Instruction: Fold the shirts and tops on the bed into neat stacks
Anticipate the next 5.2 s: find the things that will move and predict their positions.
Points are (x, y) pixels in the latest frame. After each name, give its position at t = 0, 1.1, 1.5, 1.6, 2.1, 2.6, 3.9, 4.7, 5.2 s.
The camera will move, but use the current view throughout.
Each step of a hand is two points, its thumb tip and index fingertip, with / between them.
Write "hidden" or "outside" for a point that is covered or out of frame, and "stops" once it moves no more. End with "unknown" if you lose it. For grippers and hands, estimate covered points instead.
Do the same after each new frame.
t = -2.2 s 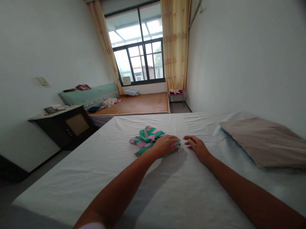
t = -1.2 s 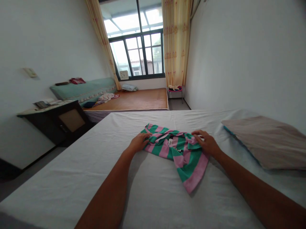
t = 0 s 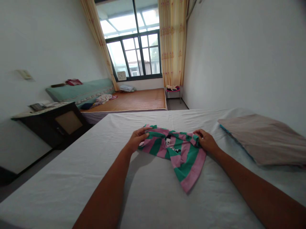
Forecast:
pink and green striped shirt: (174, 147) (173, 148) (173, 146) (173, 144) (170, 146) (166, 140) (164, 136) stops
left hand: (148, 135)/(151, 128) (145, 140)/(148, 137) (144, 141)/(148, 136) (145, 143)/(150, 138) (145, 148)/(151, 144) (138, 137)/(140, 131) (151, 154)/(153, 153) (138, 130)/(141, 132) (143, 138)/(145, 138)
right hand: (194, 134)/(192, 135) (199, 138)/(196, 136) (202, 125)/(198, 125) (203, 119)/(200, 119) (164, 134)/(162, 128) (156, 119)/(155, 116) (188, 151)/(188, 151) (190, 141)/(192, 144) (192, 154)/(189, 150)

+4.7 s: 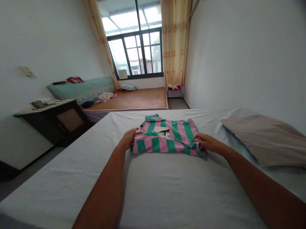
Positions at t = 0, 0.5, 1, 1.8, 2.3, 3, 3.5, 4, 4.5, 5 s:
pink and green striped shirt: (168, 136) (169, 137) (169, 137) (170, 136) (170, 137) (169, 142) stops
left hand: (141, 128)/(143, 131) (146, 137)/(148, 137) (148, 135)/(150, 133) (140, 142)/(138, 140) (138, 145)/(138, 144) (144, 144)/(142, 144) (142, 143)/(143, 139) (147, 144)/(149, 136) (148, 141)/(147, 135) (145, 138)/(145, 134)
right hand: (193, 141)/(195, 144) (195, 154)/(191, 150) (197, 155)/(187, 153) (197, 141)/(196, 140) (204, 151)/(199, 146) (159, 138)/(158, 134) (160, 137)/(156, 139) (162, 143)/(159, 132) (159, 134)/(163, 135) (157, 136)/(161, 135)

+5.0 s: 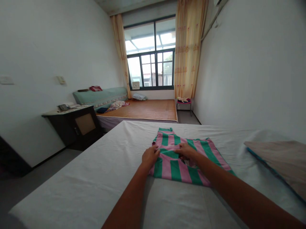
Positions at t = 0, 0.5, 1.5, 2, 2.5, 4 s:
left hand: (159, 152)/(158, 147) (152, 157)/(160, 151) (162, 155)/(161, 149) (161, 154)/(161, 148) (160, 154)/(161, 148) (165, 134)/(165, 134)
right hand: (173, 151)/(177, 151) (188, 158)/(184, 160) (180, 161)/(176, 153) (171, 167)/(166, 157) (202, 164)/(197, 155) (217, 142)/(216, 140)

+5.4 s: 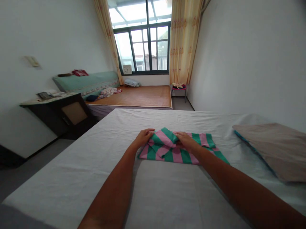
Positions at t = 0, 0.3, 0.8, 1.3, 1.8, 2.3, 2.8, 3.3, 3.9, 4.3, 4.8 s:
pink and green striped shirt: (178, 149) (178, 149) (182, 147) (180, 148) (182, 148) (184, 149) (184, 149) (182, 148) (173, 147) stops
left hand: (154, 133)/(156, 132) (154, 137)/(155, 133) (165, 142)/(166, 137) (170, 147)/(168, 137) (177, 152)/(179, 143) (179, 154)/(181, 145) (180, 156)/(184, 148) (180, 157)/(185, 150) (170, 141)/(173, 139) (178, 155)/(180, 155) (176, 151)/(178, 152)
right hand: (173, 134)/(172, 139) (173, 144)/(172, 138) (170, 153)/(171, 153) (182, 144)/(181, 137) (205, 142)/(203, 136) (208, 142)/(207, 138) (208, 144)/(209, 146) (211, 143)/(210, 141) (189, 138)/(185, 135) (181, 139)/(181, 138) (189, 145)/(193, 147)

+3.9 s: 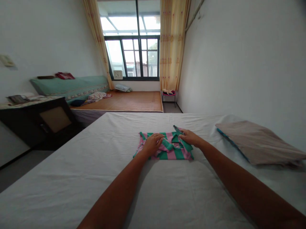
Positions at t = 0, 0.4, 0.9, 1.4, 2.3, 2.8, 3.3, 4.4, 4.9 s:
pink and green striped shirt: (166, 146) (164, 145) (165, 145) (172, 144) (161, 143) stops
left hand: (163, 139)/(166, 138) (171, 151)/(173, 151) (169, 148)/(171, 149) (153, 135)/(154, 135) (155, 138)/(158, 131) (154, 142)/(155, 131) (155, 143)/(157, 133) (159, 142)/(158, 135) (159, 142)/(157, 135)
right hand: (180, 136)/(177, 134) (173, 137)/(173, 137) (181, 143)/(184, 144) (188, 132)/(188, 131) (161, 138)/(159, 139) (169, 136)/(164, 134) (164, 137)/(162, 133) (166, 141)/(164, 136) (167, 140)/(165, 135)

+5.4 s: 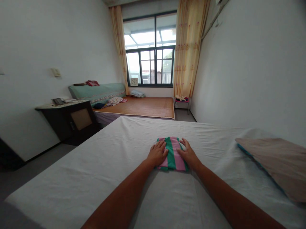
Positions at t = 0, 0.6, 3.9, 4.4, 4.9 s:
pink and green striped shirt: (171, 154) (196, 143) (272, 155) (202, 142) (125, 126)
stack of folded clothes with beige top: (280, 165) (280, 165) outside (232, 158) (145, 137)
left hand: (168, 151)/(167, 143) (163, 145)/(163, 141) (279, 162)/(278, 145) (204, 144)/(204, 135) (118, 122)/(121, 120)
right hand: (178, 148)/(182, 139) (203, 141)/(200, 136) unknown

